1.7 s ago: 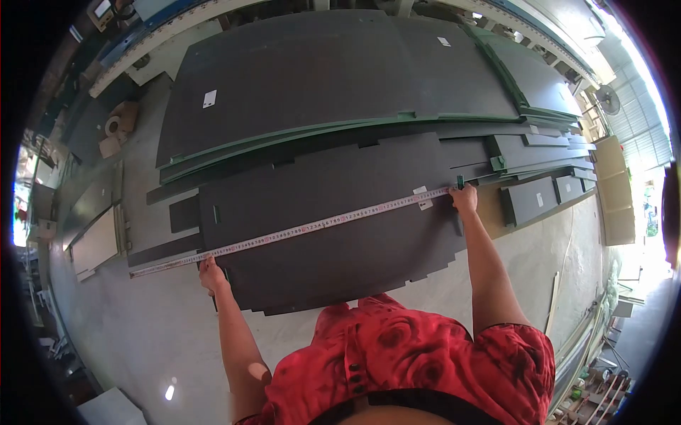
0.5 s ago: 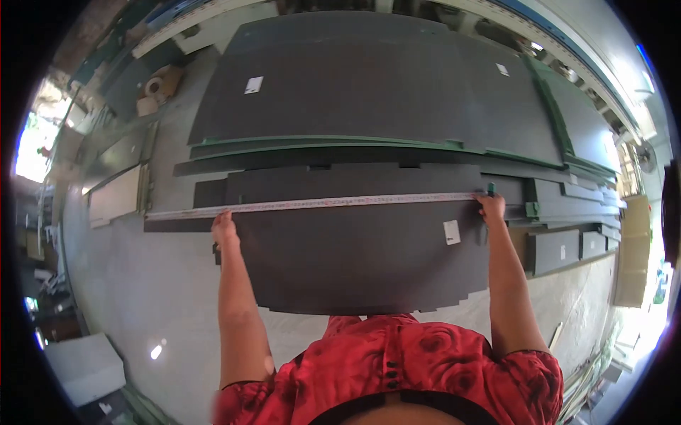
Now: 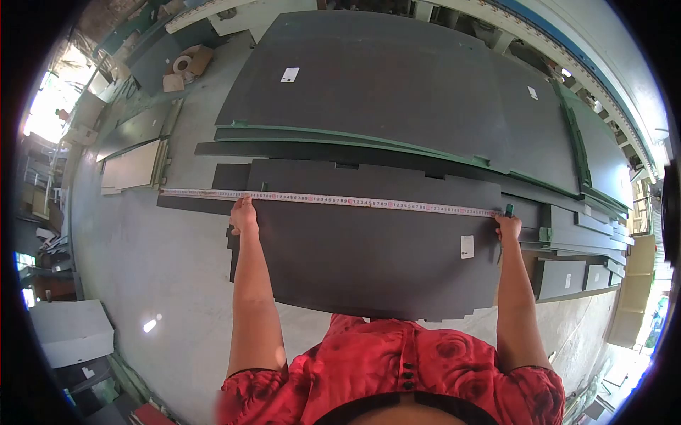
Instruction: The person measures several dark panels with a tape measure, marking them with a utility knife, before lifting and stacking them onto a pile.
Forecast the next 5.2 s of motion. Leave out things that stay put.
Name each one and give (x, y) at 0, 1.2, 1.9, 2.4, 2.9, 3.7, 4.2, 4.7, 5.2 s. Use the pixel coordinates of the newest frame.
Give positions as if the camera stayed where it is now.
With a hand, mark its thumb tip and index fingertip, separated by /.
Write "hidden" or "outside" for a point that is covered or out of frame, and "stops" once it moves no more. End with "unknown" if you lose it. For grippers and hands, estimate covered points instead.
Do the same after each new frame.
long measuring ruler: (332, 200) (333, 201) (307, 198) (281, 197) (276, 196) (330, 200) (339, 200) (340, 174) (322, 170)
green utility knife: (509, 211) (509, 212) (396, 169) (269, 170) (260, 176) (495, 204) (505, 218) (504, 191) (502, 188)
left hand: (248, 195)/(243, 199) (249, 194)/(244, 198) (246, 196)/(243, 198) (244, 195)/(242, 197) (244, 195)/(242, 196) (249, 193)/(245, 197) (250, 194)/(245, 197) (248, 173)/(244, 177) (251, 166)/(249, 172)
right hand: (497, 215)/(502, 219) (496, 216)/(502, 220) (414, 145)/(394, 157) (261, 171)/(263, 164) (252, 178)/(254, 170) (485, 206)/(493, 204) (495, 217)/(502, 221) (496, 192)/(501, 196) (492, 188)/(497, 192)

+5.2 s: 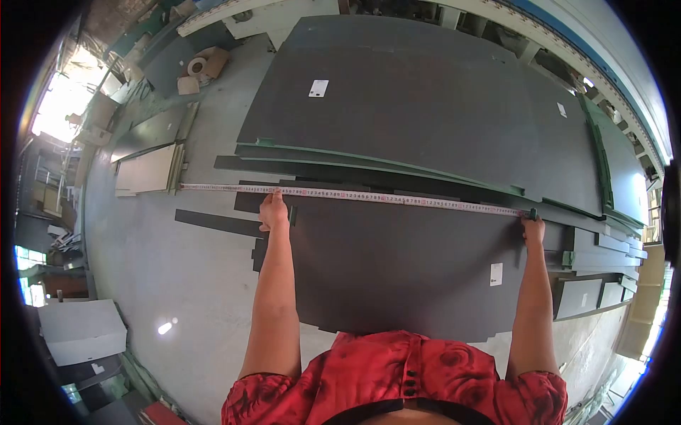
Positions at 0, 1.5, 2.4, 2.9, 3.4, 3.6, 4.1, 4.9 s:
long measuring ruler: (355, 195) (349, 190) (349, 214) (354, 302) (434, 325) (475, 320) (586, 298) (609, 268)
green utility knife: (532, 215) (533, 215) (537, 225) (550, 257) (493, 306) (501, 310) (551, 296) (578, 247)
left hand: (279, 189)/(275, 194) (279, 185)/(275, 190) (263, 201)/(266, 202) (253, 269)/(257, 268) (366, 268)/(367, 267) (391, 270)/(393, 267) (413, 275)/(411, 263) (303, 335)/(308, 339)
right hand: (523, 215)/(527, 219) (523, 217)/(529, 219) (528, 225)/(531, 227) (543, 261)/(550, 246) (492, 313)/(500, 290) (504, 316)/(508, 301) (546, 301)/(552, 293) (577, 255)/(577, 253)

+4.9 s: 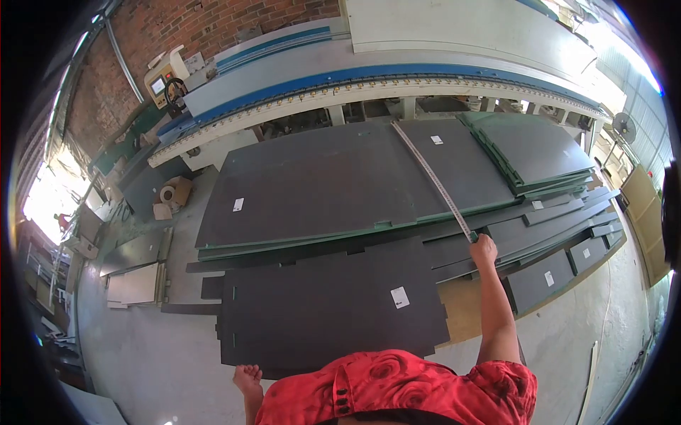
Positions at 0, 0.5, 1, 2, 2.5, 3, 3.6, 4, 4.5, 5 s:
long measuring ruler: (464, 227) (448, 207) (443, 204) (435, 209) stops
green utility knife: (475, 237) (455, 212) (450, 240) (436, 295) (437, 290) (433, 286) (442, 293) (444, 272) (420, 215) (411, 206)
dark notched panel with two slots: (328, 308) (328, 308) (328, 308) (320, 313) (322, 310) (331, 311) (328, 310) (326, 293) (314, 253) (315, 243)
left hand: (242, 365)/(245, 368) (247, 379)/(248, 382) (261, 395)/(261, 395) (229, 340)/(217, 338) (226, 320)/(221, 329) (223, 313)/(227, 324) (215, 318)/(221, 327) (208, 298)/(211, 310) (209, 264)/(209, 275) (212, 248)/(210, 258)
right hand: (476, 244)/(478, 242) (459, 219)/(459, 217) (454, 216)/(455, 213) (429, 303)/(433, 300) (428, 300)/(432, 293) (422, 291)/(432, 288) (431, 296)/(434, 295) (434, 272)/(437, 274) (412, 219)/(416, 221) (402, 211)/(410, 212)

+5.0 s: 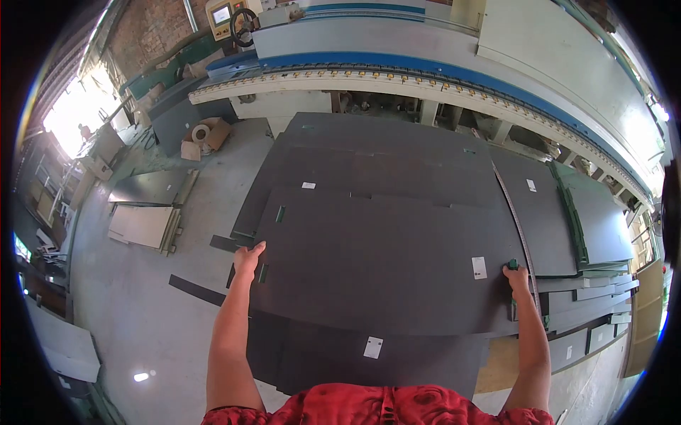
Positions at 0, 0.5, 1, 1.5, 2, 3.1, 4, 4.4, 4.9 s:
dark notched panel with two slots: (389, 263) (388, 259) (388, 261) (388, 258) (389, 233) (391, 204) (388, 211) (386, 212) (394, 215)
left hand: (262, 243)/(255, 252) (311, 301)/(291, 266) (381, 336)/(386, 301) (390, 332)/(392, 296) (392, 304)/(392, 266) (390, 272)/(390, 231) unknown

